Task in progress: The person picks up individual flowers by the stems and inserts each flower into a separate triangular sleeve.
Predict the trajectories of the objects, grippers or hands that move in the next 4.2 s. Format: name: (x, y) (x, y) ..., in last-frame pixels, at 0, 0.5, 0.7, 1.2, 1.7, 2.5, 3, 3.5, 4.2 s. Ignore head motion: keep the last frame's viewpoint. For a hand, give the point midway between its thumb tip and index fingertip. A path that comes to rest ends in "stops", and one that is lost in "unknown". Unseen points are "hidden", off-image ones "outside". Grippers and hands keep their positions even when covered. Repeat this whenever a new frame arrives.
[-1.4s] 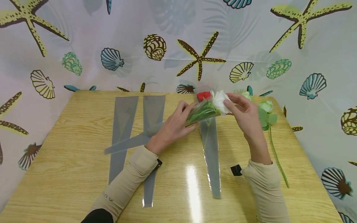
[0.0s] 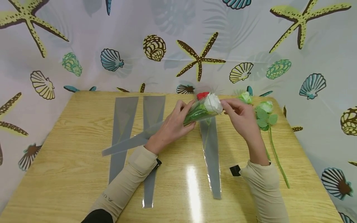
white rose: (206, 107) (199, 110) (197, 111) (194, 112) (194, 103) (195, 68) (185, 86) (183, 102) (184, 104)
gray triangular plastic sleeve: (166, 129) (163, 128) (162, 128) (161, 129) (162, 123) (175, 112) (185, 129) (188, 139) (185, 141)
gray triangular plastic sleeve: (152, 121) (152, 121) (152, 121) (152, 121) (152, 121) (152, 121) (152, 121) (152, 121) (147, 149)
left hand: (195, 111) (194, 111) (193, 110) (192, 111) (194, 101) (197, 71) (177, 88) (178, 107) (162, 106)
right hand: (218, 103) (213, 106) (211, 107) (208, 108) (226, 94) (183, 101) (190, 110) (192, 118) (191, 115)

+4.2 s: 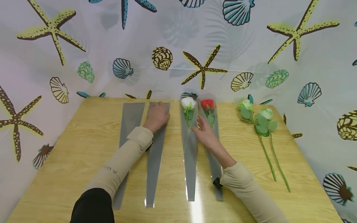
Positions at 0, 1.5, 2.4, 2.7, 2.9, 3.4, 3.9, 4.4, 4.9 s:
gray triangular plastic sleeve: (156, 147) (175, 143) (175, 136) (177, 134) (178, 132) (179, 133) (179, 137) (176, 142) (175, 129)
left hand: (167, 111) (188, 105) (205, 103) (207, 110) (207, 111) (209, 116) (212, 126) (210, 121) (201, 124)
right hand: (195, 120) (196, 109) (211, 114) (211, 115) (212, 109) (211, 111) (204, 124) (209, 118) (218, 115)

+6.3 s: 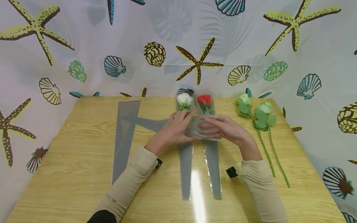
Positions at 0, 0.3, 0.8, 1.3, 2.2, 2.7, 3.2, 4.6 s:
right hand: (203, 119) (202, 120) (206, 121) (218, 118) (257, 120) (254, 115) unknown

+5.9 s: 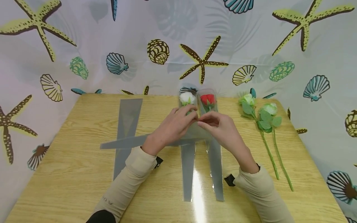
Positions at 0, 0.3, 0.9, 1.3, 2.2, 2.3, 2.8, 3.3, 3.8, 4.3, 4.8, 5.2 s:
gray triangular plastic sleeve: (160, 139) (159, 138) (158, 144) (161, 131) (167, 128) (167, 128) (168, 129) stops
left hand: (196, 120) (197, 120) (202, 127) (204, 122) (200, 122) stops
right hand: (199, 121) (199, 121) (193, 135) (201, 123) (210, 116) (211, 117) (210, 115) (212, 116) (220, 114) (246, 110) (258, 117) (254, 115)

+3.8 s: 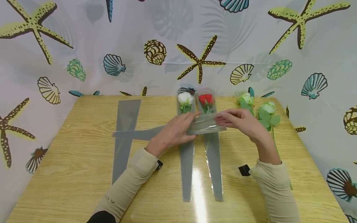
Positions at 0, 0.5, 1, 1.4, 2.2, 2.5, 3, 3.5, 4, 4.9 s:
pale green rose: (254, 116) (254, 116) (254, 116) (256, 123) (253, 122) (253, 110) (285, 96) (293, 94) (256, 95) (220, 102)
left hand: (199, 123) (198, 123) (197, 122) (197, 122) (197, 122) (197, 122) (197, 122) (197, 123) (196, 119) (194, 116)
right hand: (218, 114) (244, 109) (256, 116) (252, 114) (251, 115) (256, 103) (292, 89) (307, 87) (269, 90) (236, 99)

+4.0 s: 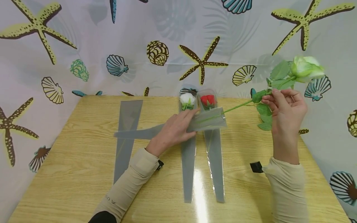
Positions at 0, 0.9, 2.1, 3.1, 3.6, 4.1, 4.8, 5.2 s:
pale green rose: (262, 96) (224, 103) (231, 105) (235, 106) (232, 106) (232, 105) (230, 106) (224, 107)
left hand: (198, 120) (196, 117) (197, 117) (200, 121) (200, 122) (201, 122) (203, 120) (199, 112)
right hand: (272, 92) (238, 100) (234, 101) (234, 101) (233, 101) (232, 102) (230, 103) (227, 104)

